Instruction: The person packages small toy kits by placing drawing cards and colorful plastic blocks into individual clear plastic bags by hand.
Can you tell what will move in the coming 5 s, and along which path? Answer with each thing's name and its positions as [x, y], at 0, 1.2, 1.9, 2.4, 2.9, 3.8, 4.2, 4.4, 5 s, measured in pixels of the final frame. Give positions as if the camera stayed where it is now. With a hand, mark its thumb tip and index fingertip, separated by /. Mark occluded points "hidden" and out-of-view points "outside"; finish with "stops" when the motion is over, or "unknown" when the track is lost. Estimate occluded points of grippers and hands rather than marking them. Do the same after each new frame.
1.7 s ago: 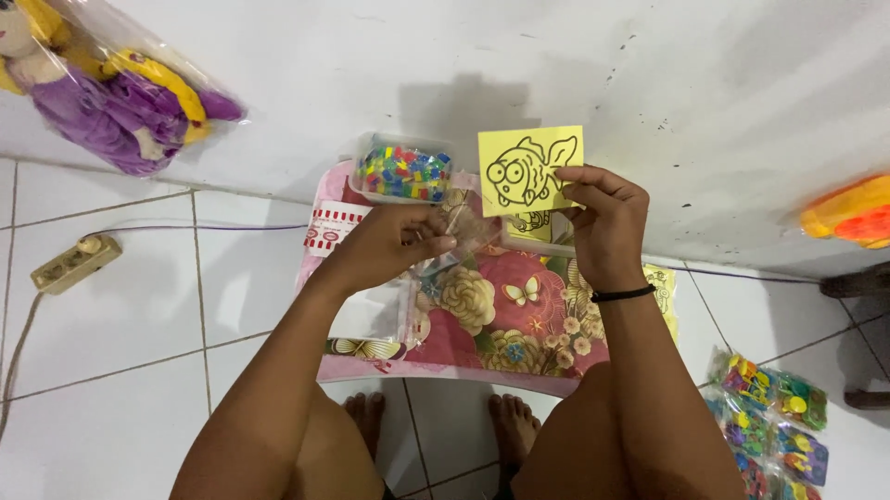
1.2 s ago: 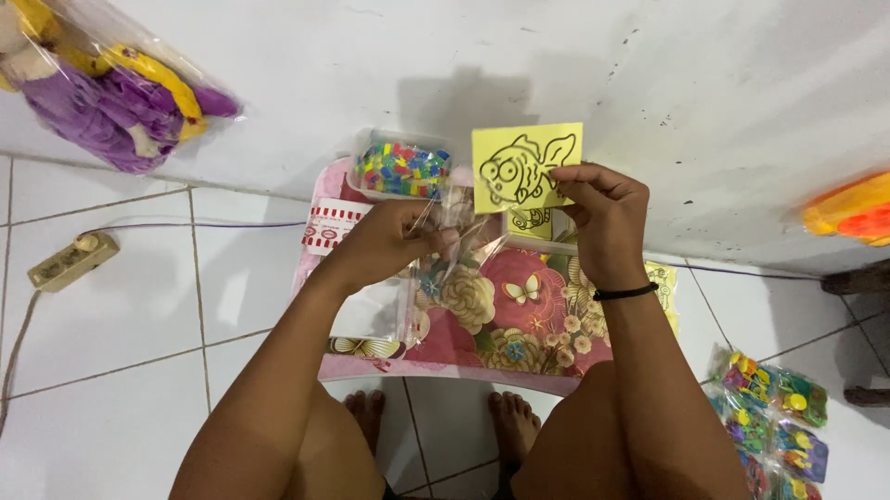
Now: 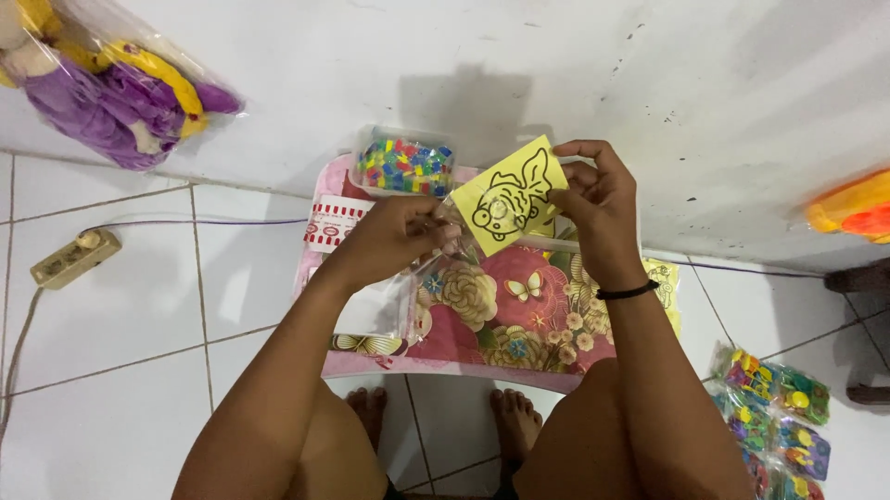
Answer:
yellow fish drawing card: [509, 196] [479, 219] [479, 233] [471, 238] [467, 246] [466, 213] [445, 216] [431, 212] [367, 170]
clear plastic bag: [452, 247] [470, 235] [482, 215] [477, 221] [473, 231] [482, 203] [462, 208] [448, 204] [379, 150]
left hand: [451, 232]/[456, 230] [456, 236]/[466, 233] [472, 229]/[480, 210] [472, 230]/[480, 204] [465, 231]/[470, 200] [436, 221]/[442, 187] [413, 223]/[421, 201] [396, 219]/[406, 199] [337, 194]/[335, 164]
right hand: [556, 193]/[561, 152] [511, 206]/[518, 170] [538, 186]/[505, 184] [504, 204]/[504, 197] [492, 224]/[505, 212] [515, 194]/[517, 194] [513, 196]/[523, 195] [538, 182]/[542, 183] [502, 196]/[500, 172]

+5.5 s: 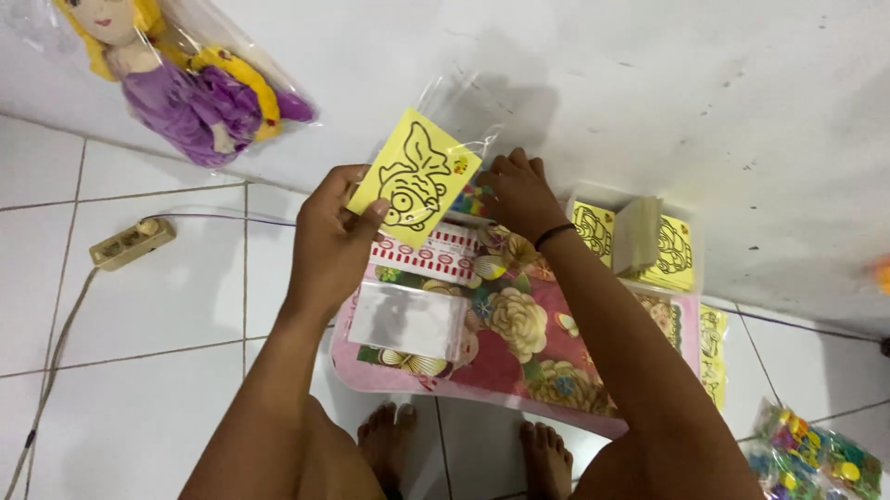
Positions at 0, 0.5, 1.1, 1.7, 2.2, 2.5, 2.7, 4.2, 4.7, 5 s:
yellow fish drawing card: [414, 178] [420, 179] [455, 197] [478, 205] [502, 244] [518, 270] [519, 275] [531, 267] stops
clear plastic bag: [427, 158] [433, 160] [472, 183] [498, 192] [523, 239] [539, 267] [538, 273] [553, 271] stops
small packet of colorful blocks: hidden hidden hidden [546, 155] [617, 206] [573, 254] [558, 257] [541, 257] [531, 255] [524, 255]
left hand: [381, 204]/[377, 174] [385, 204]/[387, 178] [418, 211]/[425, 186] [442, 215]/[449, 187] [465, 243]/[473, 216] [479, 263]/[495, 243] [483, 270]/[498, 246] [527, 257]/[512, 231] [528, 257]/[515, 236] [526, 259]/[519, 238]
right hand: [485, 197]/[483, 186] [460, 192]/[456, 175] [496, 199]/[504, 179] [545, 157]/[553, 141] [644, 208]/[648, 195] [599, 257]/[595, 243] [586, 259]/[589, 255] [572, 268]/[557, 252] [559, 269]/[551, 243] [546, 268]/[559, 261]

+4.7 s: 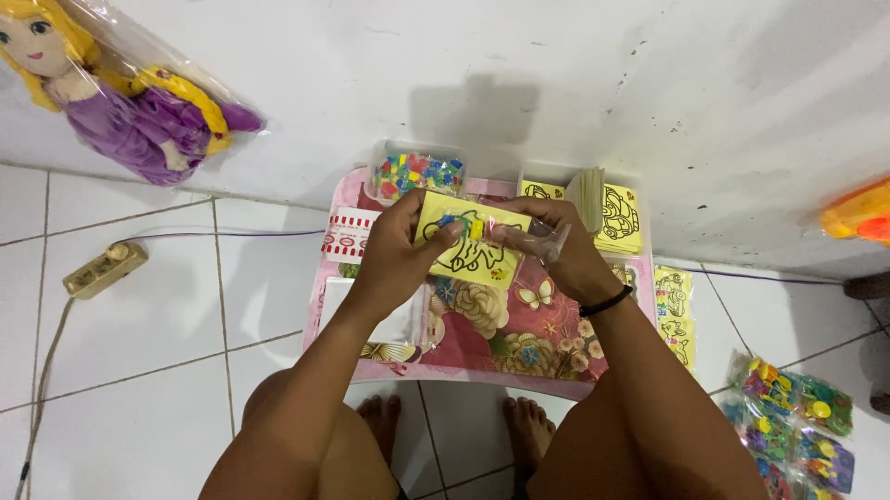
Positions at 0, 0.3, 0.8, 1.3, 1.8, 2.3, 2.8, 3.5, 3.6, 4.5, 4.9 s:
yellow fish drawing card: [471, 239] [476, 241] [478, 243] [482, 242] [438, 208] [420, 201] [422, 204] [422, 204] [420, 204] [415, 202] [446, 214]
clear plastic bag: [491, 240] [492, 242] [492, 244] [495, 243] [460, 208] [443, 201] [445, 206] [444, 205] [442, 205] [438, 200] [470, 213]
small packet of colorful blocks: [469, 226] [463, 227] [462, 226] [464, 220] [419, 188] [400, 180] [403, 184] [403, 184] [401, 184] [398, 180] [427, 193]
left hand: [460, 227]/[451, 210] [460, 230]/[456, 211] [457, 227]/[455, 212] [464, 235]/[464, 216] [414, 192]/[411, 178] [396, 188]/[387, 174] [399, 190]/[392, 177] [397, 188]/[392, 177] [396, 188]/[390, 177] [394, 187]/[387, 175] [423, 196]/[417, 182]
right hand: [498, 237]/[489, 213] [487, 238]/[498, 230] [489, 247]/[485, 226] [492, 239]/[495, 233] [518, 209]/[518, 196] [476, 248]/[477, 241] [452, 234]/[452, 223] [502, 219]/[497, 199] [506, 217]/[505, 206] [552, 188]/[549, 193] [523, 210]/[524, 208]

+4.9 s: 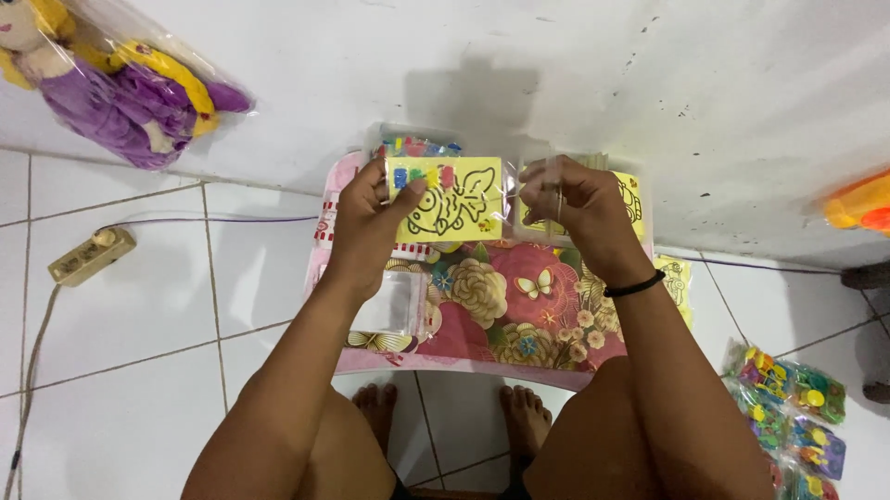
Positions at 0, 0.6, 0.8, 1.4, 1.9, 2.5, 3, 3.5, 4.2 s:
yellow fish drawing card: [444, 200] [464, 203] [463, 203] [452, 193] [451, 194] [453, 196] [454, 199] [451, 195] [437, 179]
clear plastic bag: [469, 199] [486, 200] [486, 201] [475, 189] [475, 190] [476, 192] [476, 195] [474, 191] [459, 167]
small packet of colorful blocks: [424, 178] [442, 182] [441, 184] [427, 176] [425, 178] [428, 178] [430, 180] [427, 178] [409, 174]
left hand: [419, 181]/[414, 167] [447, 209]/[430, 179] [449, 217]/[427, 179] [438, 207]/[415, 173] [439, 206]/[413, 174] [441, 209]/[417, 174] [443, 210]/[417, 172] [443, 209]/[417, 173] [434, 197]/[389, 156]
right hand: [523, 196]/[525, 194] [512, 205]/[521, 197] [512, 209]/[511, 202] [595, 155]/[512, 180] [576, 158]/[506, 194] [554, 172]/[490, 204] [539, 183]/[487, 205] [539, 168]/[513, 192] [522, 224]/[496, 212]

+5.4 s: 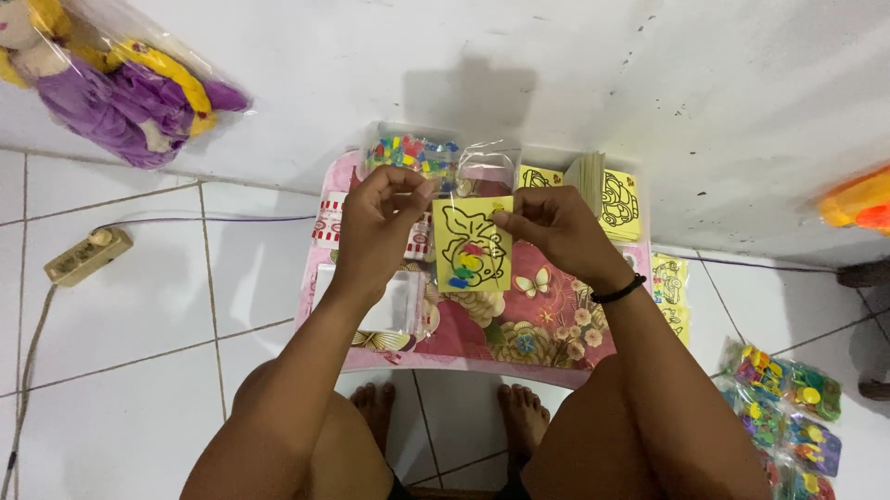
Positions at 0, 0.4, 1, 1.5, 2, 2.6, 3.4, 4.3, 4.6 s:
yellow fish drawing card: [473, 244] [473, 248] [469, 252] [468, 249] [471, 250] [481, 235] [484, 239] [470, 234] [469, 225]
small packet of colorful blocks: [466, 267] [466, 270] [461, 272] [458, 270] [462, 270] [472, 253] [473, 256] [461, 255] [460, 245]
left hand: [432, 188]/[428, 184] [429, 191]/[429, 187] [414, 189]/[411, 178] [419, 179]/[413, 171] [424, 183]/[416, 171] [438, 205]/[422, 160] [439, 207]/[438, 167] [426, 191]/[403, 158] [425, 187]/[438, 169]
right hand: [499, 216]/[507, 236] [501, 221]/[507, 237] [500, 225]/[510, 243] [501, 217]/[503, 235] [514, 199]/[502, 211] [521, 188]/[513, 202] [519, 192]/[515, 191] [515, 202]/[548, 122] [499, 216]/[502, 161]

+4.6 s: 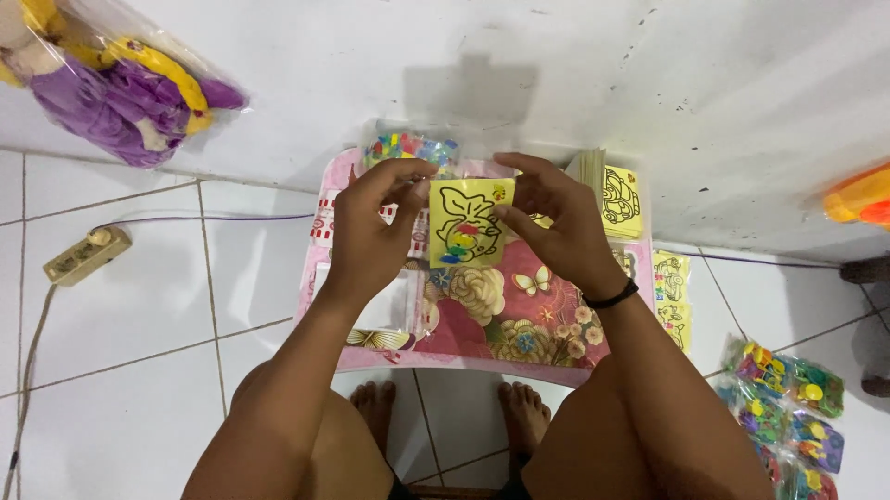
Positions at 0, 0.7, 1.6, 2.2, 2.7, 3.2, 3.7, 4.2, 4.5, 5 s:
yellow fish drawing card: [469, 222] [470, 223] [475, 235] [484, 232] [484, 229] [473, 221] [473, 219] [476, 211] [476, 208] [485, 200]
clear plastic bag: [469, 217] [470, 220] [473, 234] [481, 232] [481, 229] [470, 221] [470, 219] [473, 211] [473, 208] [483, 200]
small packet of colorful blocks: [459, 243] [466, 238] [468, 259] [479, 255] [480, 254] [467, 246] [469, 244] [476, 237] [476, 233] [478, 224]
left hand: [424, 185]/[437, 166] [434, 208]/[437, 193] [422, 197]/[424, 181] [427, 189]/[423, 178] [437, 208]/[425, 167] [422, 195]/[412, 163] [427, 195]/[419, 163] stops
right hand: [499, 213]/[502, 158] [497, 200]/[502, 192] [506, 196]/[504, 192] [510, 190]/[514, 187] [510, 187]/[515, 183] [498, 210]/[499, 208] [491, 224]/[498, 191] [492, 212]/[497, 200] [492, 203]/[501, 205] [508, 202]/[523, 200]

